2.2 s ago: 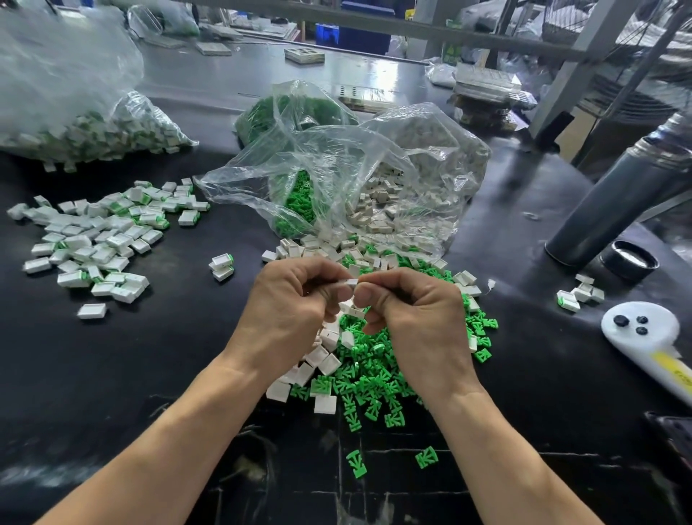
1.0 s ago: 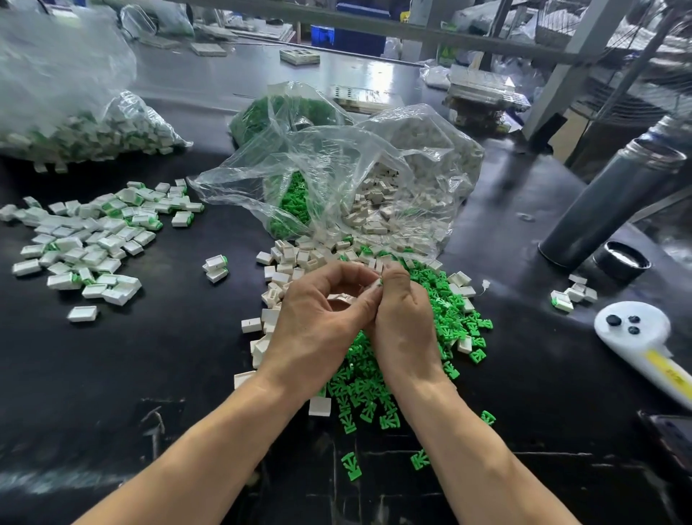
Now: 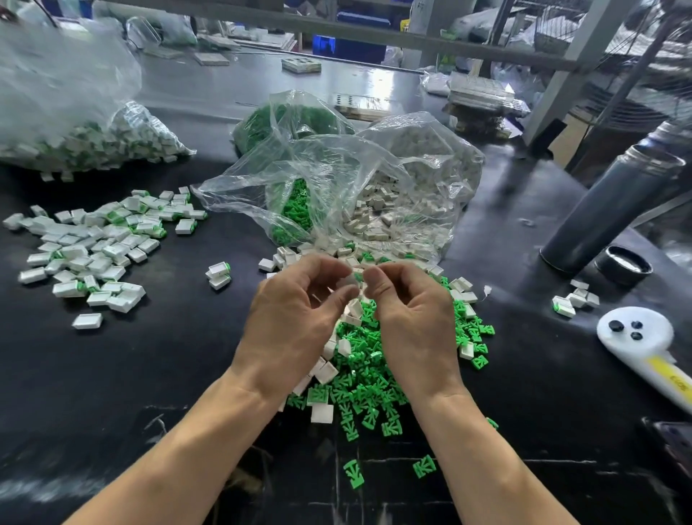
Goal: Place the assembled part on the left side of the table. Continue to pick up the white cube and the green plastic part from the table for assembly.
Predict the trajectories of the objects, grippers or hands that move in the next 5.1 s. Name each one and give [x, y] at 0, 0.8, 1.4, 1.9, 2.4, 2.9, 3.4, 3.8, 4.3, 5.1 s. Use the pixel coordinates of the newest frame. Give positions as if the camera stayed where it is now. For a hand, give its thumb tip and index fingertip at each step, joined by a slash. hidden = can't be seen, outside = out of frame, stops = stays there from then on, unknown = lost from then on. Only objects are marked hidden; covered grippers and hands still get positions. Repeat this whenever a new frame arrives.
white cube with green insert: [353, 278] hidden hidden hidden [236, 281] stops
white plastic cube: hidden hidden hidden [279, 258] [336, 272] [348, 285] [353, 283] [347, 285] [342, 285] [356, 299]
green plastic clip: hidden hidden hidden hidden [370, 280] [358, 279] [360, 278] [357, 284] [355, 286] [367, 296]
left hand: [359, 289]/[352, 275] [252, 271]/[275, 246] [270, 272]/[280, 266] [278, 259]/[280, 247] [343, 284]/[340, 254] [351, 297]/[355, 257] [355, 296]/[361, 273] [352, 295]/[355, 275] [346, 292]/[347, 272] [354, 310]/[363, 293]
right hand: [366, 267]/[364, 280] [384, 268]/[388, 286] [365, 309]/[369, 290] [373, 295]/[373, 292] [376, 277]/[374, 273] [367, 279]/[364, 273] [369, 282]/[364, 272] [364, 286]/[360, 279] [359, 290]/[358, 280] [366, 307]/[364, 312]

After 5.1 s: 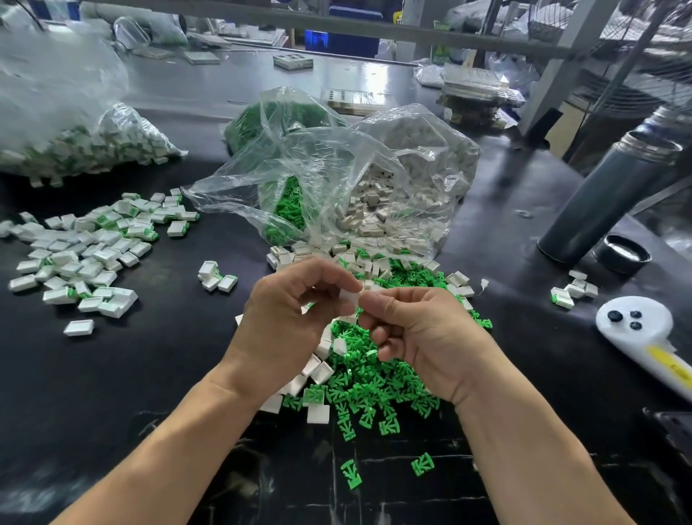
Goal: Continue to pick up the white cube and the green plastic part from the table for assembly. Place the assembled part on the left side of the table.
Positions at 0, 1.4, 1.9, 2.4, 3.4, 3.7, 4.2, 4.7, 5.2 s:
white plastic cube: [349, 298] [350, 282] [345, 287] [343, 285] [367, 290] [363, 286] [368, 285] [366, 278] [344, 271]
green plastic clip: [360, 294] [359, 279] [352, 286] [348, 284] [375, 284] [373, 283] [374, 283] hidden hidden
left hand: [348, 309]/[355, 291] [341, 289]/[349, 281] [335, 297]/[347, 285] [332, 293]/[346, 283] [376, 304]/[372, 279] [369, 297]/[371, 277] [375, 295]/[375, 280] [377, 286]/[375, 270] [358, 275]/[357, 261]
right hand: [359, 305]/[357, 310] [365, 281]/[362, 275] [358, 290]/[357, 289] [355, 293]/[351, 285] [393, 247]/[341, 312] [388, 247]/[340, 316] [384, 253]/[333, 285] [388, 251]/[332, 273] [361, 255]/[356, 274]

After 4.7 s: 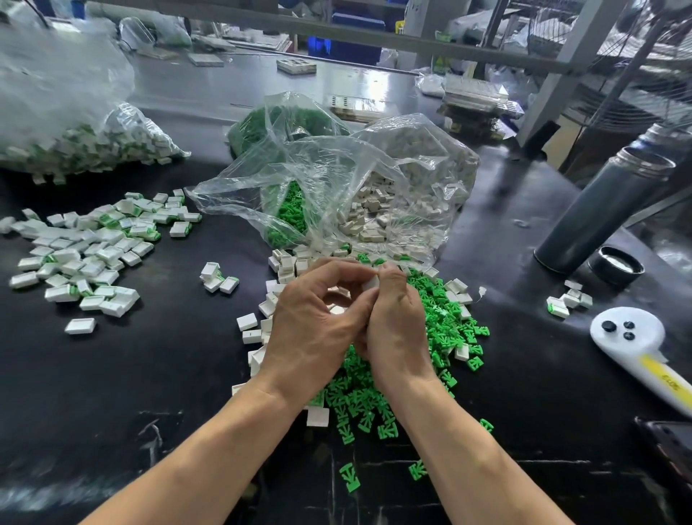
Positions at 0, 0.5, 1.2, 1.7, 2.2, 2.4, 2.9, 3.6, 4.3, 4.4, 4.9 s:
white plastic cube: [371, 284] [350, 276] [224, 279] hidden hidden hidden hidden hidden [220, 279] stops
white plastic cube: hidden hidden hidden hidden hidden hidden hidden [293, 283] [338, 282] [338, 279] [339, 287]
green plastic clip: hidden hidden hidden hidden hidden [374, 292] [367, 289] [366, 282] [346, 280] [347, 277] [346, 286]
left hand: [379, 291]/[377, 275] [361, 280]/[360, 266] [228, 281]/[223, 273] [293, 300]/[280, 293] [288, 290]/[290, 290] [306, 298]/[300, 290] [275, 311]/[307, 294] [295, 280]/[305, 275] [344, 292]/[344, 275] [339, 290]/[341, 278] [336, 295]/[343, 281]
right hand: [390, 256]/[334, 277] [364, 260]/[358, 279] [381, 271]/[377, 289] [363, 310]/[366, 292] [368, 303]/[374, 299] [374, 294]/[377, 289] [370, 292]/[368, 283] [369, 286]/[366, 276] [352, 283]/[351, 275] [353, 283]/[352, 273] [350, 290]/[345, 282]

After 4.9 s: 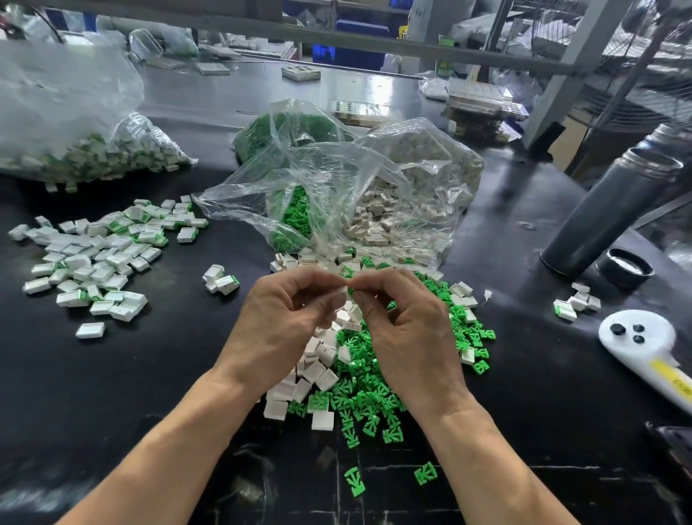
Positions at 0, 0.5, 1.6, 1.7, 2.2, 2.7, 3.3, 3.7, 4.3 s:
white plastic cube: [343, 291] [342, 289] [346, 294] [347, 289] [374, 295] [375, 292] [372, 287] [345, 282] [222, 279]
green plastic clip: [350, 290] [350, 290] [352, 290] [355, 287] [379, 293] [379, 290] [377, 286] [349, 278] hidden
left hand: [341, 299]/[347, 285] [341, 296]/[342, 289] [345, 299]/[350, 296] [347, 294]/[350, 287] [378, 299]/[379, 299] [386, 298]/[385, 294] [382, 292]/[378, 291] [351, 289]/[348, 281] [232, 282]/[228, 275]
right hand: [354, 294]/[349, 285] [355, 293]/[354, 294] [357, 296]/[352, 298] [369, 278]/[356, 286] [386, 267]/[338, 282] [397, 269]/[347, 288] [403, 257]/[351, 296] [355, 277]/[355, 285] [382, 279]/[382, 292]

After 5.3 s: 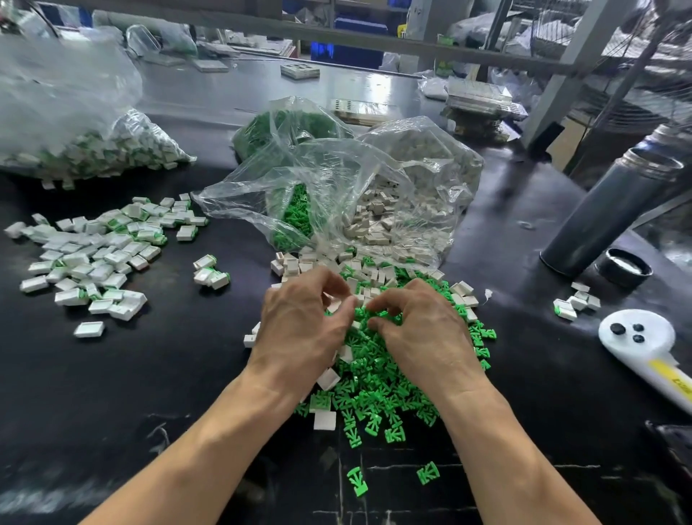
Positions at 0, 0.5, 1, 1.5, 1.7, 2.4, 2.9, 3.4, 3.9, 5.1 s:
white plastic cube: [335, 305] [353, 289] [356, 293] [352, 290] [349, 292] [352, 294] [349, 291] [377, 302] [382, 288] [325, 288]
green plastic clip: hidden [364, 286] [364, 290] [361, 288] [357, 291] [358, 293] [354, 290] [383, 301] [386, 286] hidden
left hand: [359, 296]/[351, 291] [359, 298]/[351, 291] [356, 301]/[360, 288] [353, 297]/[355, 287] [349, 297]/[350, 291] [353, 301]/[355, 298] [351, 299]/[354, 293] [378, 306]/[378, 305] [385, 296]/[386, 296] [350, 294]/[347, 283]
right hand: [363, 312]/[366, 300] [366, 285]/[372, 281] [363, 290]/[368, 285] [360, 292]/[363, 287] [356, 294]/[358, 293] [357, 292]/[358, 291] [360, 294]/[355, 294] [383, 263]/[344, 303] [394, 268]/[349, 271] [375, 272]/[371, 290]

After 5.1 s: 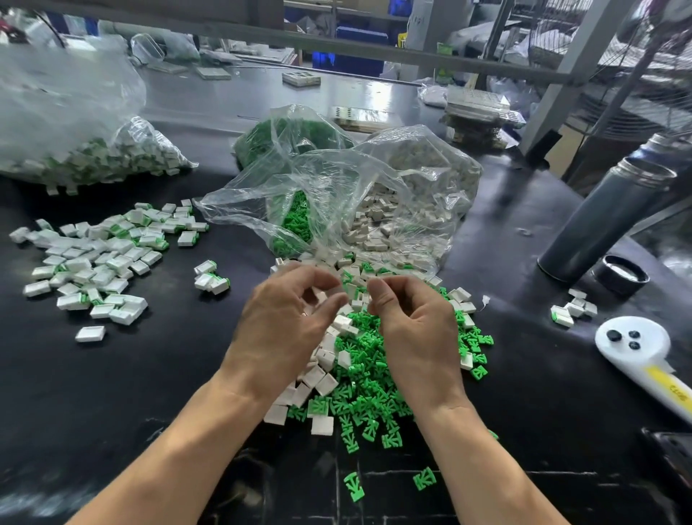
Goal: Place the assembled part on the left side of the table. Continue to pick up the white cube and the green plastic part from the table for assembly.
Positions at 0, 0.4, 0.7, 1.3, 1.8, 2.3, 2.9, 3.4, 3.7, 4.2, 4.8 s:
white plastic cube: [322, 294] hidden hidden hidden [215, 286] stops
white plastic cube: hidden hidden hidden [268, 287] [321, 285] [346, 295] [350, 293] [349, 290] [350, 290] [350, 300] [341, 285]
green plastic clip: hidden hidden hidden [369, 337] [380, 300] [365, 290] [361, 285] [361, 290] [361, 289] [357, 300] [350, 284]
left hand: [348, 300]/[345, 288] [226, 283]/[221, 276] [258, 284]/[260, 276] [278, 286]/[273, 281] [329, 297]/[328, 272] [357, 307]/[349, 286] [353, 291]/[354, 294] [356, 299]/[357, 299] [358, 299]/[354, 295] [353, 312]/[354, 303] [348, 295]/[348, 286]
right hand: [372, 278]/[369, 296] [374, 282]/[373, 297] [377, 281]/[377, 297] [365, 339]/[369, 331] [386, 286]/[384, 293] [374, 294]/[369, 283] [365, 295]/[361, 275] [362, 296]/[360, 285] [367, 292]/[366, 289] [359, 306]/[359, 302] [377, 275]/[351, 293]

